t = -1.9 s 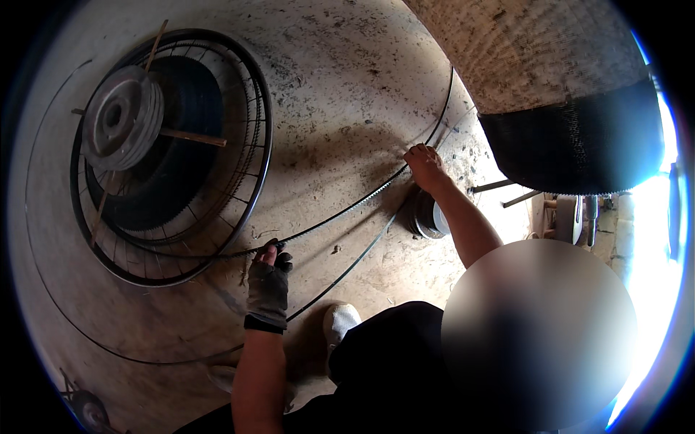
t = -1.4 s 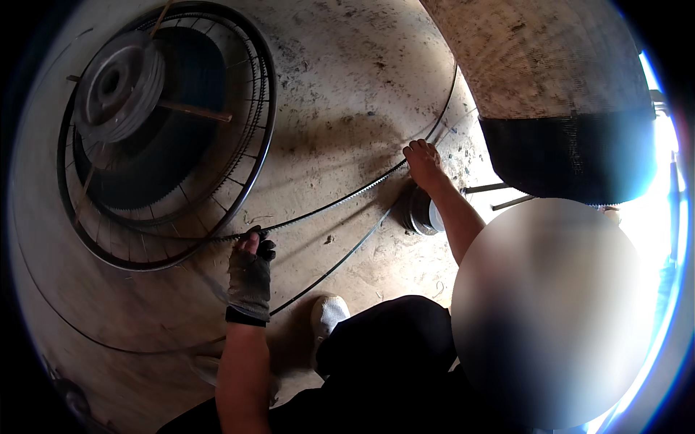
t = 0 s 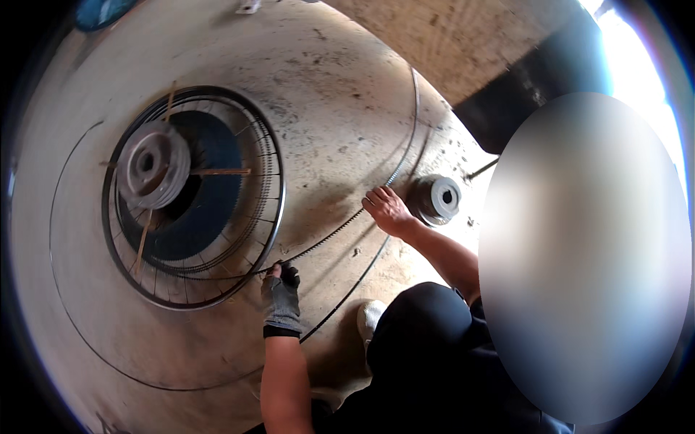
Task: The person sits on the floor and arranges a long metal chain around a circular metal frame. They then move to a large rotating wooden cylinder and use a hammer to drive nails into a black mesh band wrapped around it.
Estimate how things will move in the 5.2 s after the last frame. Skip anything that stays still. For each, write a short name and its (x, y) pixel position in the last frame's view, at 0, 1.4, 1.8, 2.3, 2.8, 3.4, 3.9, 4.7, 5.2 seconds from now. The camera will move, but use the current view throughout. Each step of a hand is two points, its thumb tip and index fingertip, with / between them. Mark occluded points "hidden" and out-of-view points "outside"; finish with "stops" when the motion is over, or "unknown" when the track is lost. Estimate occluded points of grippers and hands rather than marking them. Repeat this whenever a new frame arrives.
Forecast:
long toothed metal strip: (328, 235) (320, 246) (325, 245) (309, 241) (284, 234) (296, 201) (283, 204) (300, 193) (297, 183)
left hand: (274, 265)/(279, 263) (287, 265)/(294, 261) (291, 262)/(299, 260) (271, 259)/(279, 257) (243, 252)/(255, 252) (263, 232)/(271, 228) (248, 244)/(258, 237) (264, 233)/(270, 225) (264, 226)/(272, 220)
right hand: (372, 210)/(368, 204) (394, 198)/(390, 188) (405, 190)/(399, 181) (408, 189)/(401, 177) (408, 176)/(392, 166) (396, 141)/(389, 138) (376, 138)/(365, 134) (393, 139)/(388, 136) (380, 128)/(376, 125)

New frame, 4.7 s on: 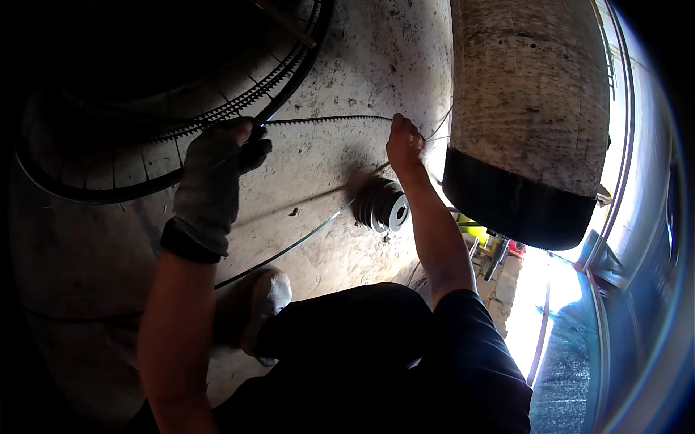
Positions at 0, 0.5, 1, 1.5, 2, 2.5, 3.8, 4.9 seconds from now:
long toothed metal strip: (329, 118) (328, 105) (321, 92) (331, 88) (322, 102) (312, 129) (326, 118) (326, 118)
left hand: (236, 130)/(249, 124) (238, 120)/(250, 118) (217, 112)/(225, 99) (238, 108)/(247, 107) (230, 113)/(239, 119) (226, 126)/(238, 132) (58, 333)/(50, 323) (218, 408)/(208, 399)
right hand: (397, 130)/(396, 125) (398, 114)/(399, 109) (392, 116)/(394, 113) (400, 101)/(402, 96) (390, 109)/(387, 105) (377, 133)/(377, 124) (216, 239)/(226, 235) (420, 425)/(418, 418)

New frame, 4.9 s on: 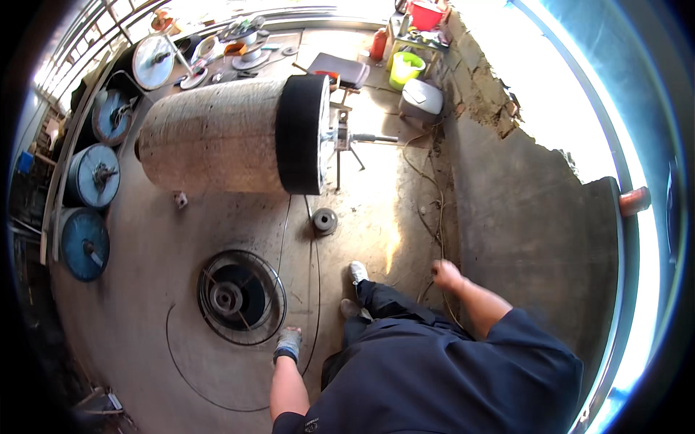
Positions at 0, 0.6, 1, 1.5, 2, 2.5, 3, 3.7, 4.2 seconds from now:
left hand: (300, 326)/(299, 326) (335, 253)/(331, 256) (351, 207)/(351, 212) (393, 141)/(386, 142) (402, 97)/(395, 101) (360, 71)/(354, 76) (356, 74)/(358, 78) (387, 51)/(381, 47) (393, 47)/(394, 44)
right hand: (437, 275)/(436, 271) (459, 263)/(462, 264) (490, 183)/(488, 185) (491, 165)/(498, 172) (475, 93)/(476, 95) (421, 63)/(422, 64) (347, 15)/(347, 15) (289, 52)/(290, 52) (336, 67)/(335, 72)

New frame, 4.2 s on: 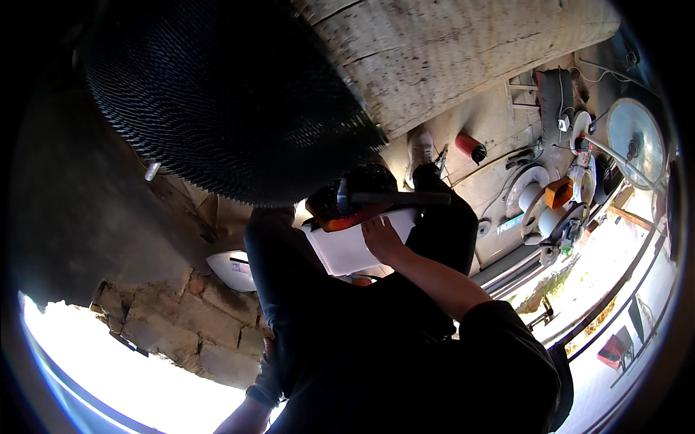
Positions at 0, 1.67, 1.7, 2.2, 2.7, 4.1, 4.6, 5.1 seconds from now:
left hand: (268, 339)/(286, 341) (304, 249)/(277, 248) (313, 237)/(288, 236) (311, 160)/(270, 135) (337, 150)/(284, 135) (333, 135)/(317, 115) (333, 131)/(331, 115) (335, 131)/(322, 108)
right hand: (372, 240)/(370, 230) (419, 127)/(418, 120) (412, 123)/(411, 116) (385, 96)/(387, 82) (376, 93)/(379, 84) (420, 129)/(419, 129) (420, 134)/(419, 132) (424, 135)/(422, 132)

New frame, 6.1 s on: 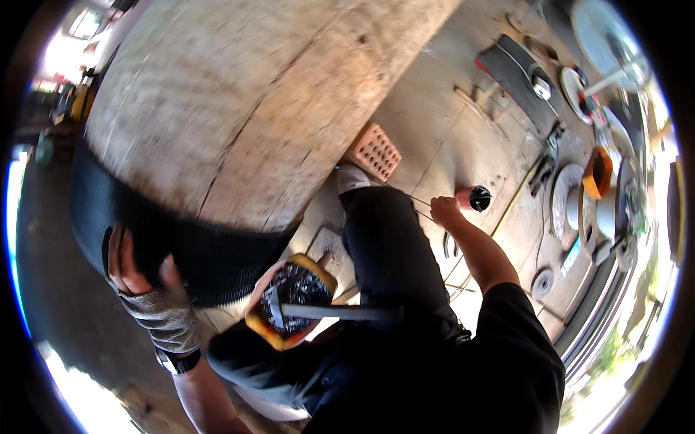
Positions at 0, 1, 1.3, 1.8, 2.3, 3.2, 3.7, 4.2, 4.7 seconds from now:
steel hammer: (324, 311) (332, 299) (328, 294) (299, 299) (283, 232) (289, 201) (295, 215) (289, 202) (284, 198)
left hand: (163, 254)/(129, 231) (285, 316)/(282, 315) (287, 322)/(286, 321) (213, 327)/(203, 337) (117, 246)/(103, 241) (117, 248)/(110, 243) (224, 233)/(193, 222) (228, 222)/(178, 203) (242, 235)/(170, 225)
right hand: (434, 211)/(439, 208) (357, 311)/(343, 296) (356, 305)/(346, 290) (324, 325)/(331, 316) (305, 285)/(315, 278) (316, 240)/(320, 251) (315, 258)/(331, 251) (313, 246)/(318, 230) (315, 244)/(320, 224)

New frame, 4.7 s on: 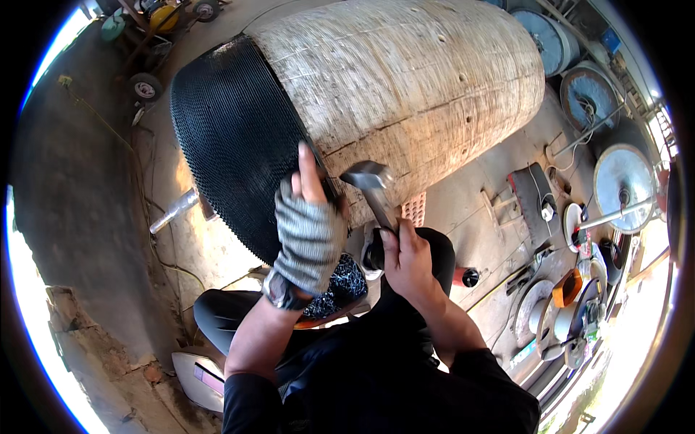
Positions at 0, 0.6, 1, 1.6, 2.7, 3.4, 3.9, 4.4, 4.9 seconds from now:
steel hammer: (374, 193) (379, 197) (410, 207) (372, 196) (440, 223) (427, 206) (371, 170) (375, 192) (369, 195)
left hand: (330, 202)/(302, 151) (354, 306)/(337, 277) (328, 296)/(322, 290) (245, 164)/(244, 155) (235, 149)/(240, 129) (233, 141)/(233, 125) (226, 140)/(229, 113) (248, 158)/(252, 141) (315, 186)/(315, 154)
right hand: (382, 237)/(393, 223) (387, 237)/(391, 232) (402, 244)/(397, 240) (382, 232)/(386, 234) (393, 241)/(399, 229) (395, 230)/(400, 229) (383, 211)/(393, 211) (379, 229)/(393, 224) (375, 235)/(387, 226)

